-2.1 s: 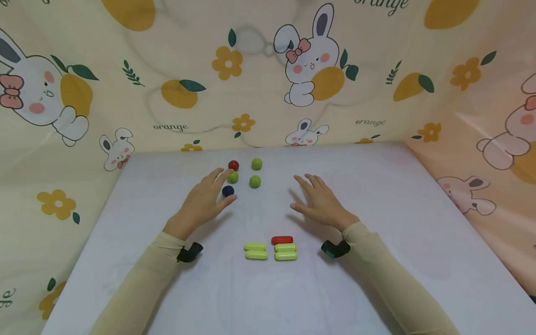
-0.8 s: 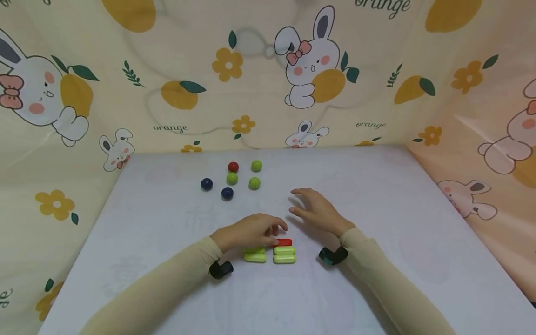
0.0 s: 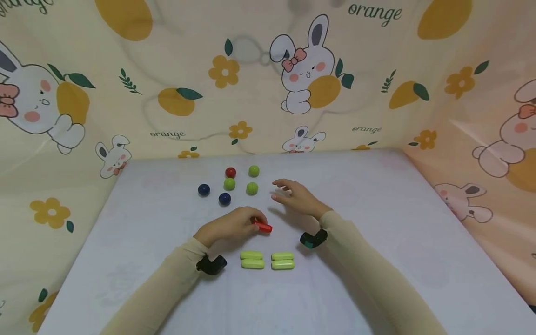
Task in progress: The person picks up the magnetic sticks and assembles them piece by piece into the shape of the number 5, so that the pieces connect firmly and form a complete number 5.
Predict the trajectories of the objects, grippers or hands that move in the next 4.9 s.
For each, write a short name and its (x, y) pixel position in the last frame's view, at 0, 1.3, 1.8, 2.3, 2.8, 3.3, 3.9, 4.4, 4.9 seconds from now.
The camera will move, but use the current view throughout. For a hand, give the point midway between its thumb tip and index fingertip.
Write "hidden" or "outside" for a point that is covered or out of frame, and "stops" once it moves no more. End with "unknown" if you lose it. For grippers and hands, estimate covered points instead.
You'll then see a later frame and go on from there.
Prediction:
red magnetic stick: (263, 226) (257, 207) (259, 201) stops
green magnetic ball: (252, 188) (275, 193) (277, 197) (274, 201) (274, 202) (274, 203) (273, 202) stops
dark blue magnetic ball: (224, 198) (224, 198) (224, 198) (224, 198) (225, 198) (225, 198) (229, 201) (239, 200) (241, 200)
left hand: (266, 227) (261, 208) (263, 202) (264, 203) (259, 197) (234, 193) (237, 199) (245, 200) (247, 198)
right hand: (277, 190) (276, 192) (279, 197) (276, 202) (276, 203) (276, 202) (276, 203) (276, 198) (276, 198)

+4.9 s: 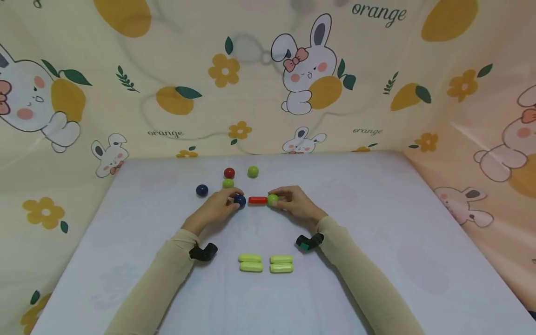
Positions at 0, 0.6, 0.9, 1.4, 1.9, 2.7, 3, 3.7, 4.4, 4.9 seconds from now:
light green magnetic stick: (250, 257) (250, 257) (250, 257) (250, 257) (250, 257) (250, 257) (251, 257) (249, 237) (242, 219) (242, 215)
left hand: (246, 200) (249, 200) (250, 199) (247, 198) (246, 204) (261, 252) (261, 255) (258, 238) (251, 217) (249, 213)

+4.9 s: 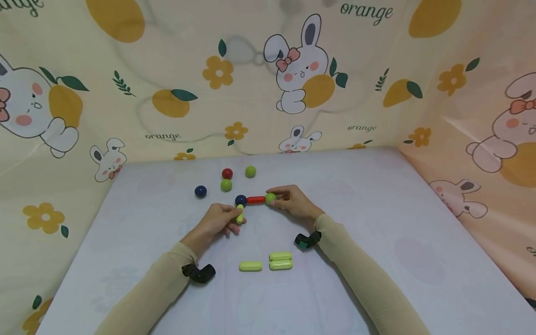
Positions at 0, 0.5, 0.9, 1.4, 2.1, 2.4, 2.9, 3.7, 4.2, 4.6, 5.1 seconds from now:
green magnetic ball: (250, 172) (250, 172) (250, 172) (250, 172) (250, 172) (250, 172) (250, 172) (251, 173) (254, 177) (252, 181) (249, 204)
right hand: (273, 198) (273, 198) (273, 198) (274, 199) (273, 198) (273, 197) (276, 177) (252, 172) (255, 178) (252, 181) (251, 203)

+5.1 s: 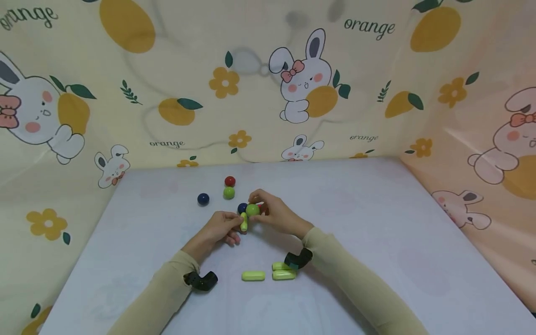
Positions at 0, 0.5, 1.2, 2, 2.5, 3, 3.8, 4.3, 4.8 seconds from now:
green magnetic ball: (252, 211) (247, 228) (245, 235) (243, 235) (239, 236) (241, 236) (242, 231) stops
light green magnetic stick: (281, 266) (281, 266) (281, 266) (281, 266) (281, 266) (281, 266) (281, 266) (282, 265) (276, 248)
right hand: (254, 210) (249, 228) (247, 236) (247, 235) (251, 232) (262, 222) (286, 263) (291, 266) (282, 250)

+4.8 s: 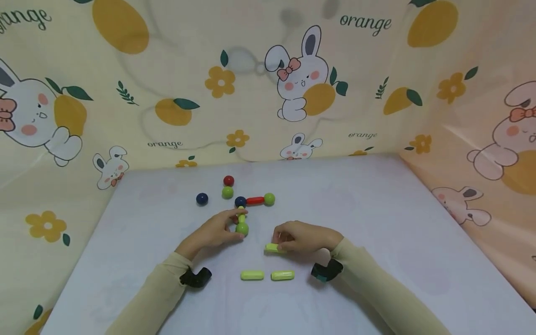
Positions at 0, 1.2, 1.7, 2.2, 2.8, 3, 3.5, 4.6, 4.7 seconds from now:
light green magnetic stick: (275, 248) (257, 227) stops
right hand: (281, 249) (265, 226) (262, 230) (263, 229) (273, 226) (275, 222) (248, 193) (232, 193) (232, 192)

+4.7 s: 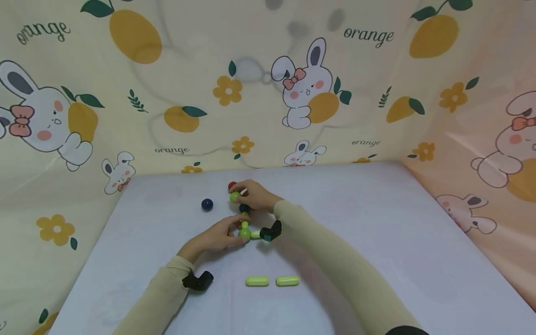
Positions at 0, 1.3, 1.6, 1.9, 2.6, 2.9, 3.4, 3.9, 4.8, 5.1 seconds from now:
green magnetic ball: (235, 197) (277, 227) (279, 228) (277, 231) stops
right hand: (237, 197) (279, 226) (282, 228) stops

